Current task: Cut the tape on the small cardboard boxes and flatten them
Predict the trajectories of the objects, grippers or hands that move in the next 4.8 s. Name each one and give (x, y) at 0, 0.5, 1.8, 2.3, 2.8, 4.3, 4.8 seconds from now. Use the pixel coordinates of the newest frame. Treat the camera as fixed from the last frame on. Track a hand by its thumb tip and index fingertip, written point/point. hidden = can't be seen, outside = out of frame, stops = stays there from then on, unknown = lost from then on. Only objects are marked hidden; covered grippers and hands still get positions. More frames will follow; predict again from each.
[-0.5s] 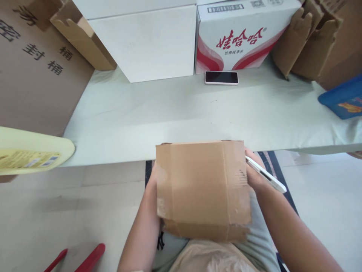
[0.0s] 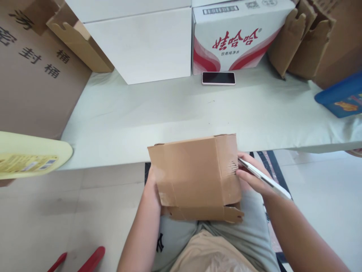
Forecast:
small brown cardboard box: (195, 178) (198, 177) (207, 137) hidden hidden hidden hidden
white utility knife: (265, 178) (260, 180) (274, 177) hidden hidden hidden hidden
right hand: (234, 169)/(228, 160) (229, 162)/(235, 166) (237, 163)/(225, 156) unknown

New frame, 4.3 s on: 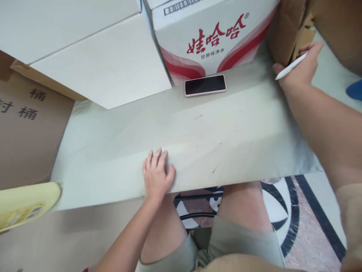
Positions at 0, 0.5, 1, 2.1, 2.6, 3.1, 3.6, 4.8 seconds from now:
small brown cardboard box: (48, 82) (48, 82) (48, 82) (35, 92) (45, 115) (57, 141) (127, 181) (146, 171)
white utility knife: hidden hidden (224, 97) (30, 74) (36, 109) (47, 169) (168, 270) (238, 218)
left hand: (169, 164)/(167, 154) (173, 167)/(171, 154) (175, 169)/(173, 155) (125, 180)/(117, 197) (124, 176)/(111, 189) (25, 240)/(46, 241) (58, 189)/(69, 163) (79, 164)/(92, 167)

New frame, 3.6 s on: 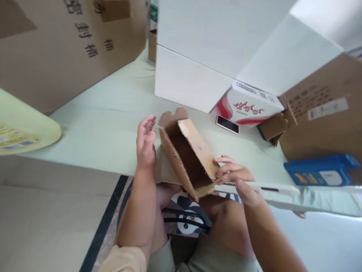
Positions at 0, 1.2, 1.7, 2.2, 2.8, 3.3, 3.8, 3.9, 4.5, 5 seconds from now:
small brown cardboard box: (188, 155) (206, 154) (220, 153) (225, 150) (215, 152) (216, 139) (215, 145) (226, 145) (219, 145) (218, 145)
white utility knife: (266, 188) (261, 196) (284, 186) (271, 181) (261, 173) (254, 181) (266, 182) (264, 183) (268, 192) (257, 185)
left hand: (151, 132)/(150, 119) (173, 125)/(170, 132) (186, 127)/(180, 137) (201, 129)/(188, 132) (199, 136)/(198, 134) unknown
right hand: (234, 183)/(215, 188) (234, 181)/(226, 175) (258, 177)/(247, 168) (274, 176)/(254, 168) (267, 166)/(247, 164) (246, 175)/(226, 164) (259, 178)/(235, 169) (257, 179)/(232, 172) (246, 163)/(241, 162) (233, 161)/(233, 164)

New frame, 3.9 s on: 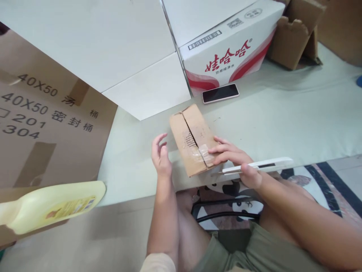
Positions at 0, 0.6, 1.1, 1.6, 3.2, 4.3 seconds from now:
small brown cardboard box: (194, 140) (195, 139) (193, 140) (195, 140) (192, 131) (191, 128)
white utility knife: (258, 165) (253, 186) (246, 174) (260, 175) (241, 142) (247, 139)
left hand: (172, 145)/(172, 137) (188, 152)/(196, 142) (190, 153)/(198, 142) (190, 153)/(198, 142) (179, 156)/(183, 141) (183, 143)/(181, 143)
right hand: (243, 167)/(213, 167) (215, 156)/(211, 156) (212, 151)/(212, 157) (215, 159)/(223, 167) (227, 134)/(225, 140) (234, 127)/(228, 131)

